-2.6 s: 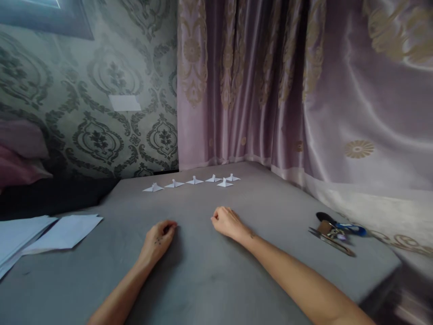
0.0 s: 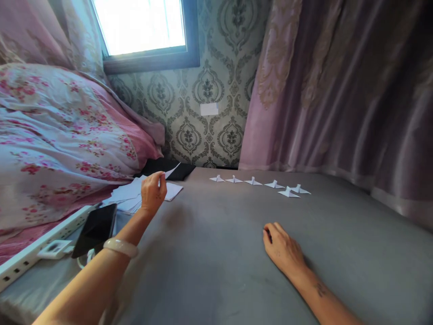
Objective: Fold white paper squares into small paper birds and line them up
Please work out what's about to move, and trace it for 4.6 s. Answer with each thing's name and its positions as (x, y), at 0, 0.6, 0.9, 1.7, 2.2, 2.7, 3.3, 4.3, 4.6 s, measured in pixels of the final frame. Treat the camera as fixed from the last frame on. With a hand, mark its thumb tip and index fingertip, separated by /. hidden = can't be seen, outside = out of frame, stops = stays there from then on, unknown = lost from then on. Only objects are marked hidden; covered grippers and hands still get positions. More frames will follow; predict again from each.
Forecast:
white paper square: (169, 172) (243, 237) (243, 240) (244, 234) (242, 232) (244, 232) (242, 232) (245, 233) (239, 239)
left hand: (167, 179)/(168, 176) (236, 222)/(231, 224) (236, 224)/(234, 226) (230, 238)/(237, 242) (232, 231)/(227, 242) (232, 240)/(248, 235) (239, 242)/(230, 252) (236, 218)/(231, 211) (239, 223)/(237, 224)
right hand: (267, 232)/(266, 234) (264, 238)/(252, 221) (263, 245)/(250, 243) (264, 248)/(254, 242) (255, 233)/(259, 242) (258, 237)/(245, 231) (262, 238)/(254, 236) (251, 241)/(251, 246) (241, 250)/(249, 262)

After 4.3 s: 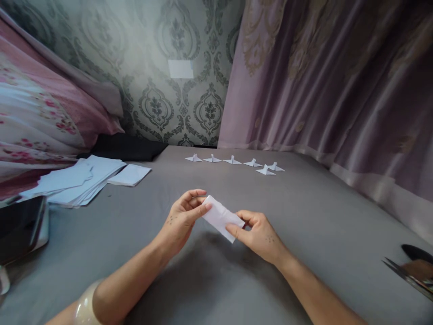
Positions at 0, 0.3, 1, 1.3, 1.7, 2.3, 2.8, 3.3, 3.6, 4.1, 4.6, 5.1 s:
white paper square: (222, 218) (215, 227) (211, 255) (216, 262) (214, 266) (211, 272) (211, 273) (210, 269) (208, 258) stops
left hand: (212, 204)/(206, 194) (214, 209)/(213, 209) (226, 227)/(221, 230) (228, 231)/(223, 235) (227, 234)/(222, 239) (225, 235)/(220, 238) (223, 232)/(221, 237) (224, 228)/(220, 232) (224, 225)/(222, 233) (224, 225)/(221, 233) (224, 224)/(220, 234) (224, 224)/(226, 234)
right hand: (228, 225)/(228, 229) (217, 237)/(226, 248) (227, 228)/(230, 234) (228, 233)/(229, 239) (227, 238)/(229, 240) (225, 238)/(228, 242) (225, 235)/(227, 241) (221, 234)/(227, 239) (224, 227)/(228, 235) (223, 228)/(227, 234) (227, 224)/(227, 231) (225, 226)/(228, 235)

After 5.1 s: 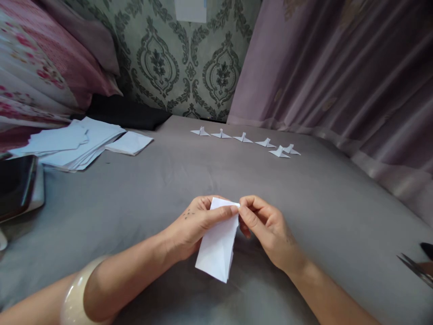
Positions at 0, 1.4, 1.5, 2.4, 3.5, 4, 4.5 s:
white paper square: (218, 239) (223, 224) (222, 224) (218, 226) (225, 204) (225, 203) (226, 199)
left hand: (241, 207)/(240, 217) (239, 209)/(238, 213) (239, 209)/(238, 213) (240, 213)/(229, 220) (238, 210)/(237, 214) stops
right hand: (241, 208)/(242, 218) (238, 209)/(239, 217) (238, 209)/(240, 217) (247, 214)/(254, 225) (237, 211)/(241, 224) (236, 213)/(240, 223) (241, 211)/(242, 219)

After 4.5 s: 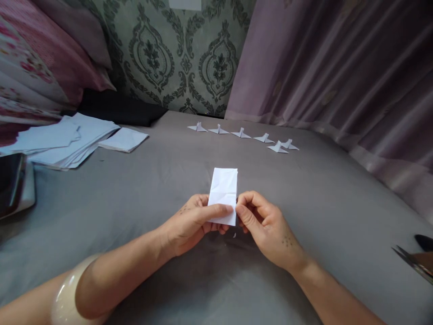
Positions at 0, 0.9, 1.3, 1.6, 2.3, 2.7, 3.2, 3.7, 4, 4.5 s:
white paper square: (223, 196) (217, 187) (236, 210) (229, 233) (223, 247) (221, 247) (219, 255) (204, 201) (207, 194) (216, 204)
left hand: (234, 208)/(234, 213) (229, 200)/(226, 204) (248, 225)/(242, 230) (238, 204)/(233, 204) (238, 213)/(230, 215) (236, 210)/(230, 215) (236, 213)/(230, 217) (207, 176)/(203, 178) (205, 171)/(201, 174) (214, 178)/(215, 181)
right hand: (238, 207)/(239, 215) (233, 233)/(241, 235) (246, 198)/(242, 199) (234, 216)/(235, 225) (240, 214)/(236, 218) (240, 214)/(236, 221) (243, 214)/(239, 221) (230, 297)/(216, 309) (220, 283)/(202, 260) (239, 204)/(224, 190)

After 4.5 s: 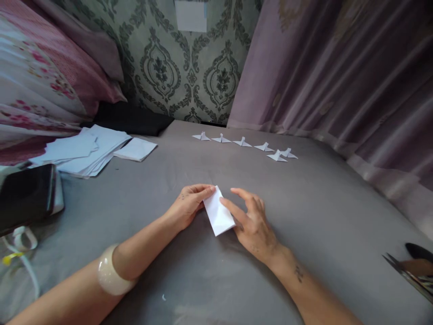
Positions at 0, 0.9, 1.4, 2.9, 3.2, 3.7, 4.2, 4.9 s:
white paper square: (219, 211) (230, 199) (229, 198) (235, 197) (236, 200) (231, 203) stops
left hand: (217, 188)/(217, 190) (223, 203)/(223, 207) (223, 200)/(222, 200) (227, 203)/(228, 203) (228, 202)/(229, 196) (226, 207)/(227, 209) (224, 201)/(222, 203) (223, 203)/(228, 207)
right hand: (238, 212)/(225, 199) (237, 202)/(235, 207) (236, 201)/(238, 206) (237, 205)/(249, 179) (241, 202)/(246, 182) (240, 209)/(235, 210) (238, 202)/(238, 208) (239, 204)/(237, 204)

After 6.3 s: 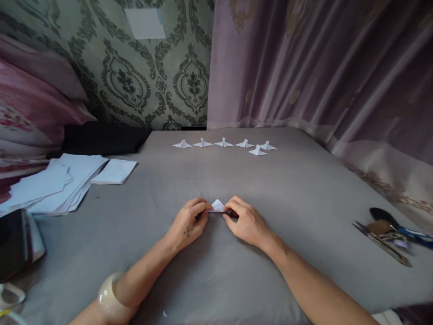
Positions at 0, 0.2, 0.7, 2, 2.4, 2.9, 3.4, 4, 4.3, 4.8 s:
white paper square: (217, 207) (216, 207) (218, 206) (214, 203) (213, 198) (206, 193) (203, 187) stops
left hand: (206, 211)/(215, 211) (208, 213)/(216, 214) (207, 213)/(215, 211) (212, 211)/(213, 212) (204, 207)/(204, 206) (195, 203)/(194, 201) (194, 210)/(207, 200) (190, 210)/(202, 203) (199, 204)/(206, 203) (200, 205)/(206, 207)
right hand: (227, 215)/(225, 214) (227, 214)/(224, 215) (231, 211)/(226, 213) (230, 225)/(216, 214) (225, 220)/(217, 210) (213, 206)/(210, 205) (213, 202)/(206, 199) (218, 200)/(208, 194) (219, 202)/(214, 199) (218, 204)/(216, 204)

